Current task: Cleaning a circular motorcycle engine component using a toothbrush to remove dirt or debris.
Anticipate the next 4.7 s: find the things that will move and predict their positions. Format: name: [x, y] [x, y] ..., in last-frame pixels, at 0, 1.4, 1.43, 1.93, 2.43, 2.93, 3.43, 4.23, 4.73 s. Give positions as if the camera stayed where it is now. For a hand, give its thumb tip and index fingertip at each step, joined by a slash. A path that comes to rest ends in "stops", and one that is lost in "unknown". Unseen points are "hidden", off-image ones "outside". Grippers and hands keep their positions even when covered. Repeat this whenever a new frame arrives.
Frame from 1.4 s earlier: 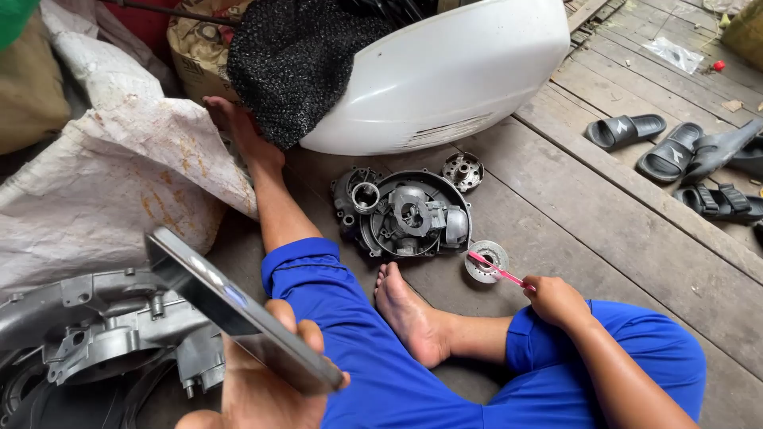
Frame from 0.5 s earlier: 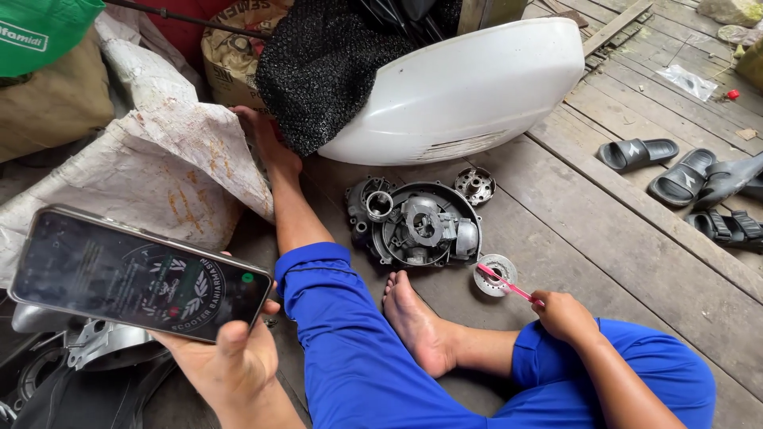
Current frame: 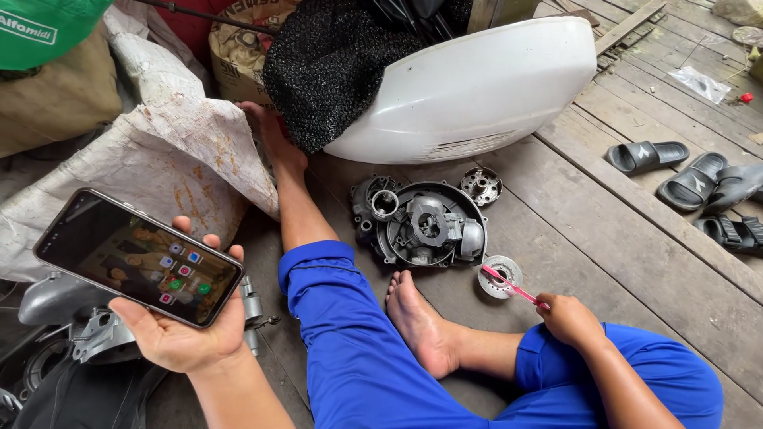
black smartphone: [138, 257] [123, 81] [120, 77] [124, 74] [162, 173] stops
pink toothbrush: [514, 287] [510, 287] [510, 286] [509, 280] [549, 234] [521, 255] [521, 294] [480, 332] [482, 347]
round metal disc with toothed center: [500, 276] [500, 276] [500, 276] [500, 276] [500, 276] [500, 276] [473, 340] [458, 345] [449, 351]
left hand: [110, 302]/[128, 234] [138, 102]/[105, 106] [155, 104]/[108, 111] [154, 103]/[119, 112] [156, 125]/[83, 97] [413, 273]/[395, 241] [492, 355]/[480, 312] [471, 374]/[464, 335] [472, 361]/[458, 327]
right hand: [542, 310]/[540, 306] [534, 307]/[532, 303] [534, 307]/[531, 303] [327, 156]/[311, 140] [361, 211]/[345, 211] [514, 279]/[516, 284] [503, 321]/[501, 327] [504, 356]/[493, 345] [507, 365]/[497, 353]

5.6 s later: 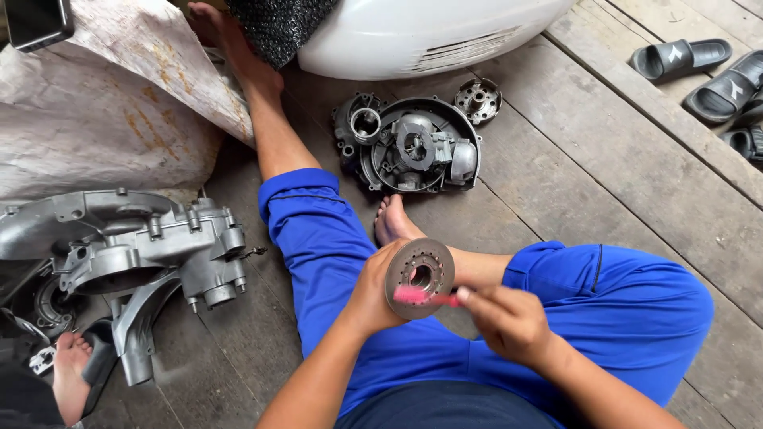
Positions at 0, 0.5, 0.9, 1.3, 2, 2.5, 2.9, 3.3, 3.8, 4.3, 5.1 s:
pink toothbrush: [444, 299] [462, 262] [459, 264] [458, 282] [456, 287] [443, 279] [449, 249] [453, 267] [471, 246] [445, 272] [445, 268]
round metal disc with toothed center: [420, 278] [419, 270] [405, 259] [404, 252] [406, 253] [419, 254] [425, 252] [427, 258] [420, 246] [423, 259] [424, 264]
left hand: [434, 292]/[430, 257] [431, 283]/[426, 242] [428, 264]/[410, 245] [433, 270]/[409, 230] [430, 269]/[416, 229] [439, 275]/[417, 223] [430, 276]/[416, 219] [436, 284]/[427, 234] [446, 266]/[425, 231] [435, 284]/[432, 253] [421, 298]/[424, 243]
right hand: [474, 300]/[462, 284] [488, 286]/[479, 268] [484, 285]/[473, 271] [483, 296]/[474, 280] [483, 296]/[473, 284] [473, 283]/[466, 273] [472, 265]/[465, 254] [480, 277]/[473, 266] [489, 274]/[488, 267] [474, 289]/[461, 277] [481, 279]/[471, 265]

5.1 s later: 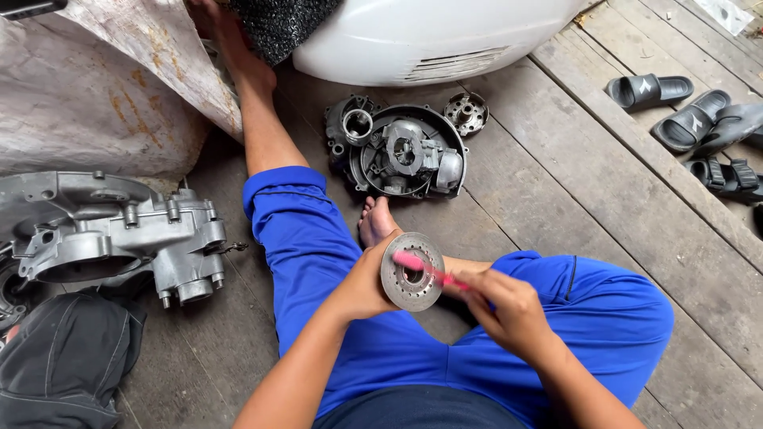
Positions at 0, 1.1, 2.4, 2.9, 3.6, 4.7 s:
pink toothbrush: [438, 275] [428, 292] [437, 256] [434, 254] [428, 265] [429, 267]
round metal disc with toothed center: [412, 272] [403, 276] [412, 267] [402, 258] [403, 261] [401, 265]
left hand: [412, 304]/[419, 249] [387, 256]/[407, 238] [386, 248]/[397, 234] [384, 238]/[405, 240] [386, 241]/[407, 243] [388, 249]/[406, 243]
right hand: [472, 288]/[464, 273] [461, 302]/[449, 283] [457, 285]/[451, 268] [449, 287]/[445, 271] [446, 293]/[442, 277] [442, 296]/[439, 287]

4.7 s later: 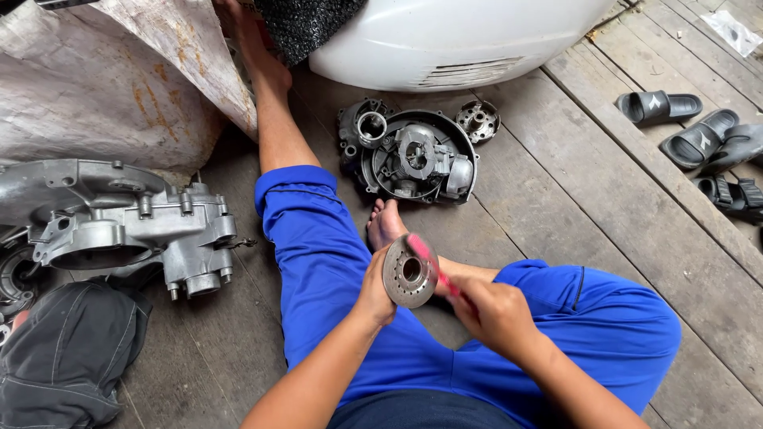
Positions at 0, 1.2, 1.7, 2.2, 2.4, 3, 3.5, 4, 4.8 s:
pink toothbrush: [439, 273] [432, 277] [437, 273] [430, 276] [426, 281] [425, 290] [425, 283] [428, 280] [430, 292]

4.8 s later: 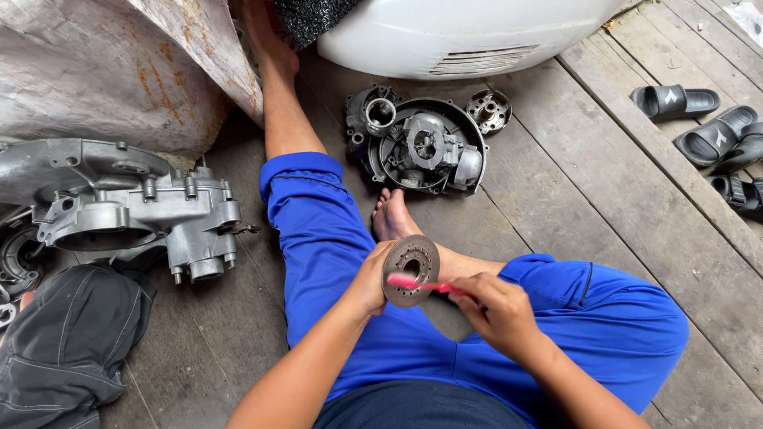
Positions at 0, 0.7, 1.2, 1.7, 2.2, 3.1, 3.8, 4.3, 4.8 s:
pink toothbrush: [433, 286] [452, 258] [426, 287] [438, 271] [433, 279] [414, 309] [447, 263] [451, 254] [440, 265]
round metal disc with toothed center: [411, 271] [410, 275] [411, 271] [410, 269] [412, 268] [412, 269] [412, 278] [435, 242] [427, 235]
left hand: [398, 247]/[414, 247] [399, 247]/[411, 247] [397, 248]/[412, 248] [396, 246]/[409, 246] [393, 246]/[407, 244] [400, 251]/[415, 252] [408, 265]/[415, 261] [420, 225]/[429, 233] [410, 210]/[410, 207]
right hand: [454, 299]/[452, 285] [465, 280]/[464, 264] [447, 297]/[447, 283] [457, 289]/[457, 276] [451, 296]/[450, 280] [441, 307]/[440, 302] [461, 283]/[458, 275] [473, 266]/[470, 258] [463, 282]/[462, 273]

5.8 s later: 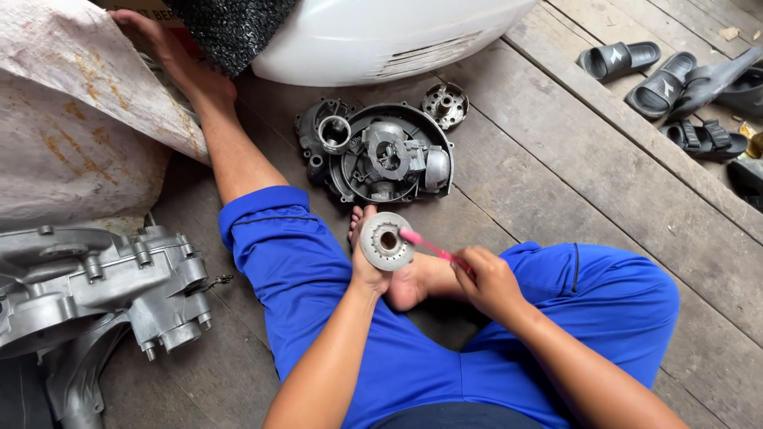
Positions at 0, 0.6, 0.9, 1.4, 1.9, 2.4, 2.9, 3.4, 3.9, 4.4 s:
pink toothbrush: [434, 249] [413, 263] [429, 265] [419, 267] [415, 247] [428, 232] [433, 252] [420, 274] [411, 273] [420, 247]
round metal disc with toothed center: [387, 241] [390, 238] [381, 235] [397, 235] [400, 239] [400, 240] [395, 239] [392, 238] [403, 244] [404, 248]
left hand: [376, 224]/[382, 209] [365, 219]/[374, 205] [363, 221]/[374, 206] [377, 226]/[386, 214] [383, 230]/[378, 207] [381, 214]/[388, 208] [381, 213]/[390, 209] [378, 218]/[388, 215] [398, 230]/[402, 220] [391, 230]/[403, 229]
right hand: [453, 268]/[450, 260] [436, 279]/[433, 269] [447, 280]/[445, 271] [441, 281]/[437, 270] [440, 268]/[435, 258] [446, 260]/[443, 251] [447, 276]/[445, 265] [438, 294]/[438, 285] [434, 292]/[434, 284] [441, 270]/[440, 263]

